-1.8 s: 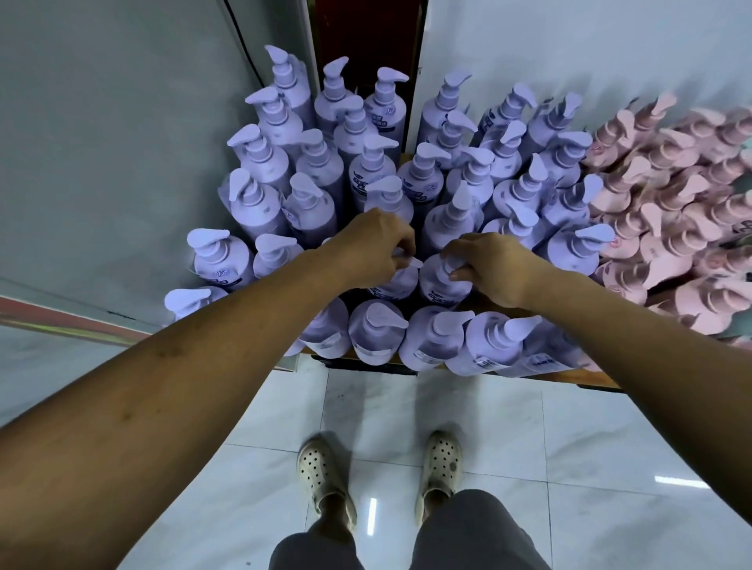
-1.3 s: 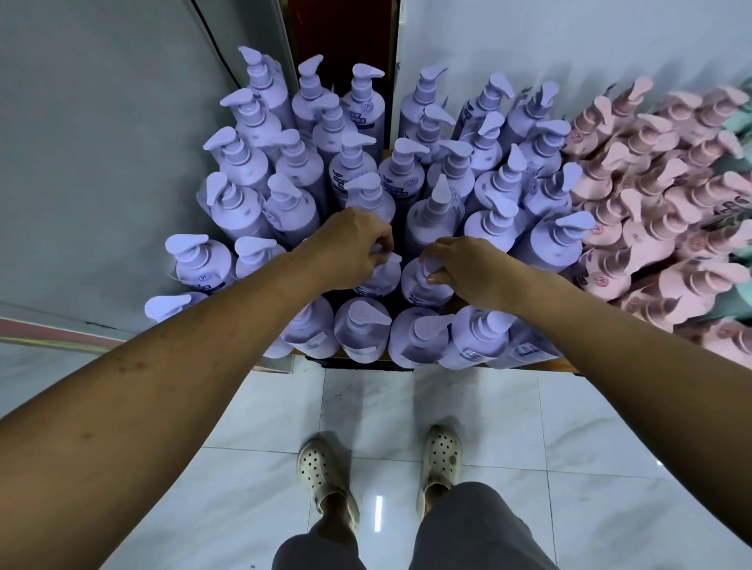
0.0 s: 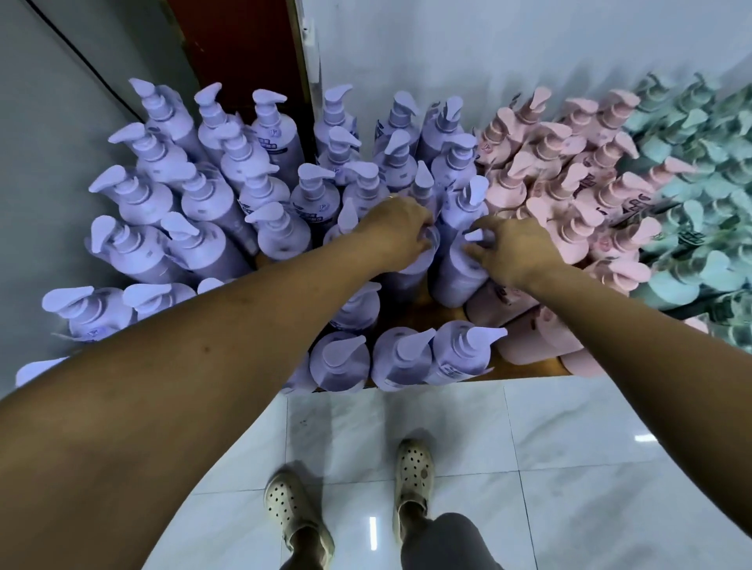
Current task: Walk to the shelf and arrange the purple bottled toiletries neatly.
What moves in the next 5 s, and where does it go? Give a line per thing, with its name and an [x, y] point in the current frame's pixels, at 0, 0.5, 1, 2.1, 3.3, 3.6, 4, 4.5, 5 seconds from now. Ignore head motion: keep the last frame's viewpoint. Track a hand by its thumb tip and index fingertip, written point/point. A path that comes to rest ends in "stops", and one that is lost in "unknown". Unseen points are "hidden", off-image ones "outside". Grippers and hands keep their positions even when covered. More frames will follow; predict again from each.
purple pump bottle: [409, 261] [419, 263] [420, 276] [404, 290] [412, 305] [412, 305] [405, 307] stops
purple pump bottle: [461, 268] [463, 267] [463, 272] [463, 293] [465, 296] [464, 295] stops
left hand: [431, 234]/[425, 222] [431, 234]/[420, 227] [443, 246]/[416, 244] [415, 274]/[417, 258] [421, 295]/[427, 283] [421, 297]/[431, 282] [372, 296]/[374, 286] [377, 390]/[329, 336] [372, 378]/[338, 339]
right hand: [465, 243]/[475, 226] [466, 242]/[464, 244] [473, 236]/[495, 249] [484, 265]/[466, 258] [487, 296]/[461, 274] [477, 289]/[460, 261] [504, 334]/[486, 317] [443, 386]/[462, 334] [446, 383]/[470, 333]

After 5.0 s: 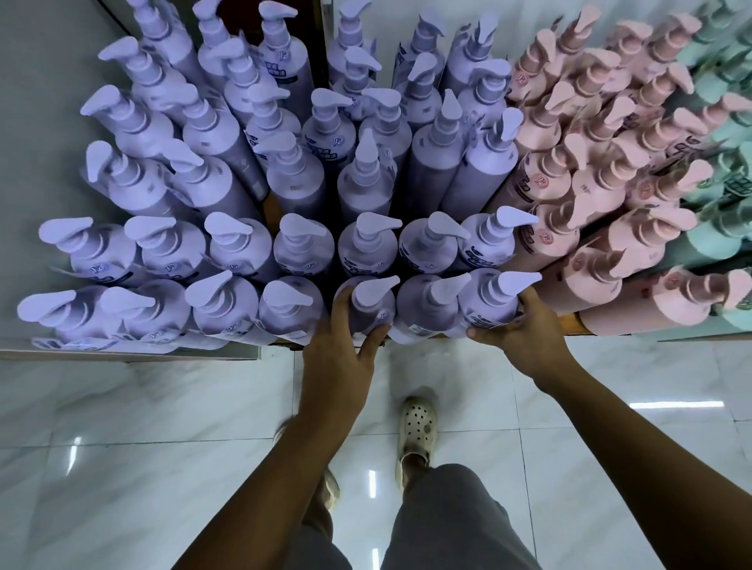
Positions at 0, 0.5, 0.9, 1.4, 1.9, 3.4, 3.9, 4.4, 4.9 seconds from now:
purple pump bottle: [303, 246] [303, 246] [304, 263] [304, 248] [299, 250] hidden hidden hidden [286, 234]
purple pump bottle: [368, 246] [368, 246] [368, 246] [351, 249] [350, 249] [361, 260] stops
left hand: [390, 323]/[355, 282] [364, 318]/[339, 293] [353, 257]/[382, 201] [290, 234]/[287, 236] [300, 239]/[291, 233] [436, 239]/[454, 211] [444, 228]/[424, 226] [445, 227]/[431, 218] [450, 228]/[444, 212]
right hand: [465, 333]/[493, 282] [557, 265]/[545, 222] [398, 253]/[378, 205] [345, 234]/[348, 236] [341, 242]/[339, 231] [493, 212]/[485, 187] [493, 226]/[478, 213] [494, 226]/[482, 219] [552, 232]/[530, 242]

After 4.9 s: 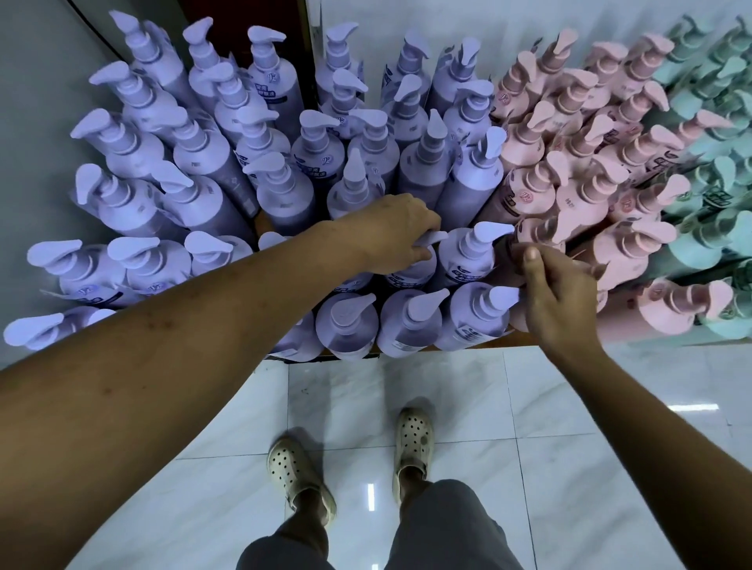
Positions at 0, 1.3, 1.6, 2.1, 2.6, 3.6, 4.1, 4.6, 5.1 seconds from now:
purple pump bottle: [127, 206] [127, 206] [127, 206] [122, 205] [118, 204] [100, 213] [83, 212] stops
purple pump bottle: [195, 205] [195, 205] [195, 205] [195, 205] [181, 202] [167, 204] [140, 207] [138, 207] [131, 206]
left hand: [436, 245]/[431, 229] [431, 243]/[431, 227] [429, 242]/[432, 216] [164, 159]/[172, 155] [99, 172]/[94, 178] [87, 188]/[96, 192] [85, 183]/[79, 188] [84, 194]/[57, 198] [87, 189]/[60, 201]
right hand: [535, 249]/[515, 257] [496, 264]/[462, 267] [531, 247]/[490, 245] [353, 164]/[353, 165] [146, 177]/[173, 163] [160, 184]/[169, 175] [147, 187]/[137, 180] [149, 203]/[147, 184] [151, 204]/[150, 187]

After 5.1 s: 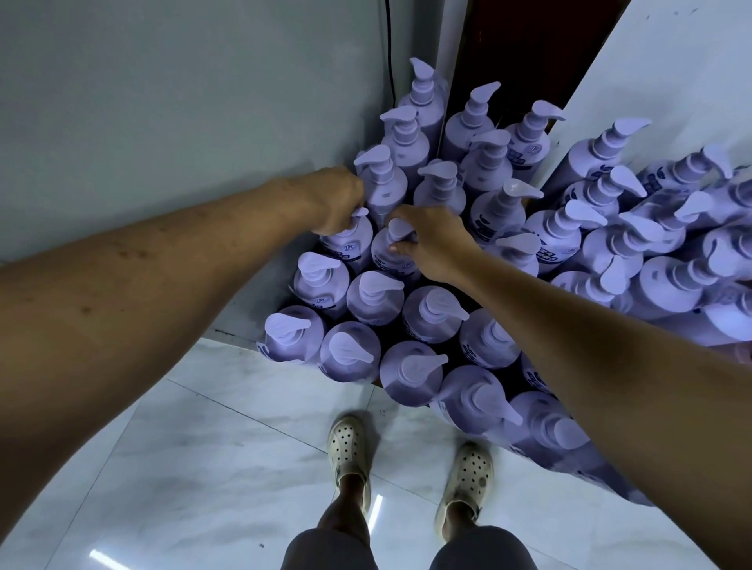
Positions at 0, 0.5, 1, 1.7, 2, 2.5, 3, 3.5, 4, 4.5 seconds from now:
purple pump bottle: [348, 237] [349, 239] [349, 232] [349, 222] stops
purple pump bottle: [395, 249] [395, 250] [443, 254] stops
purple pump bottle: [513, 255] [513, 255] [513, 255] [511, 271] [509, 273] [512, 272] [511, 273] [481, 268] [466, 261] [467, 267]
purple pump bottle: [589, 289] [589, 289] [589, 289] [579, 301] [572, 298] [567, 294] [562, 290] [542, 286] [509, 283] [510, 282]
left hand: [352, 215]/[330, 219] [352, 213]/[336, 216] [485, 210]/[495, 201] [526, 248]/[510, 248] [515, 252]/[508, 266] [544, 244]/[526, 243] [515, 267]/[528, 256] [485, 256]/[491, 237] [473, 258]/[482, 238] [466, 265]/[465, 254]
right hand: [394, 241]/[395, 225] [393, 244]/[393, 218] [574, 218]/[563, 222] [598, 294]/[587, 273] [582, 282]/[588, 266] [574, 268]/[576, 257] [569, 288]/[573, 259] [548, 273]/[555, 245] [511, 276]/[517, 249] [511, 276]/[517, 251]

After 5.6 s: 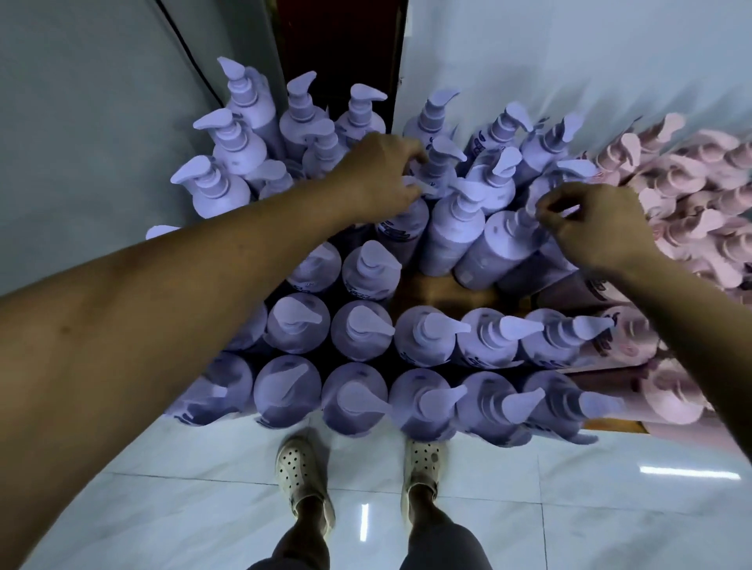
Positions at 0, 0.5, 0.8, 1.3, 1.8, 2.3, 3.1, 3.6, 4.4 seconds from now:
purple pump bottle: [503, 243] [513, 244] [509, 264] [501, 264] [495, 266] [440, 273] [444, 272] [444, 274] [445, 278]
purple pump bottle: [546, 261] [546, 261] [546, 261] [546, 261] [546, 261] [546, 261] [545, 255] [497, 276] [495, 280]
left hand: [425, 184]/[426, 159] [431, 198]/[430, 179] [429, 198]/[438, 176] [446, 200]/[429, 178] [431, 193]/[436, 168] [442, 275]/[451, 248] [454, 265]/[449, 249] [453, 263]/[444, 252] [458, 274]/[444, 262]
right hand: [543, 209]/[538, 209] [525, 215]/[545, 208] [543, 252]/[513, 241] [514, 244]/[521, 226] [504, 256]/[485, 251] [442, 262]/[426, 252] [573, 233]/[584, 226] [512, 266]/[499, 258] [495, 278]/[489, 257]

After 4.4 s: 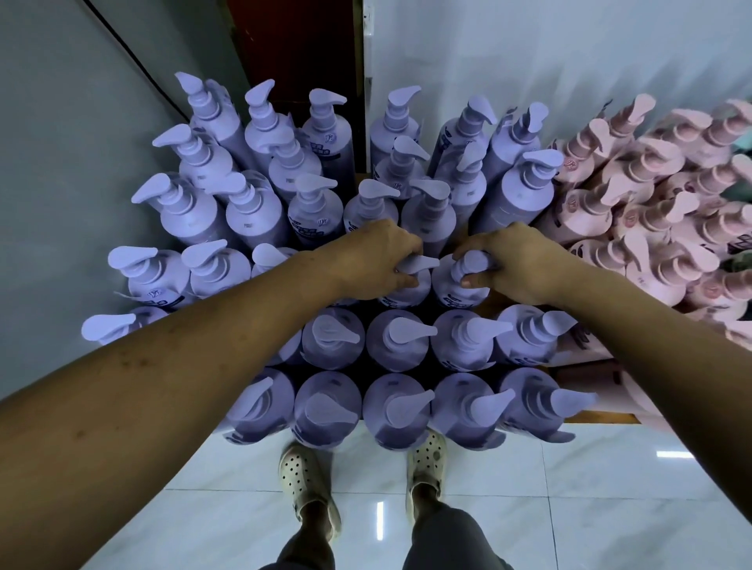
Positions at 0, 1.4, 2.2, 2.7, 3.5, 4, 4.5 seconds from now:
purple pump bottle: [521, 194] [504, 206] [521, 275] stops
purple pump bottle: [511, 146] [511, 146] [511, 146] [511, 146] [507, 158] [512, 195] [522, 224]
left hand: [421, 275]/[408, 264] [422, 268]/[421, 255] [422, 269]/[419, 255] [423, 270]/[417, 258] [432, 272]/[433, 247] [436, 263]/[431, 251] [449, 179]/[426, 182]
right hand: [462, 277]/[456, 255] [540, 181]/[532, 163] [554, 265]/[529, 255] [558, 271]/[539, 264] [510, 130]/[520, 125] [555, 161]/[527, 150] [550, 211]/[530, 205]

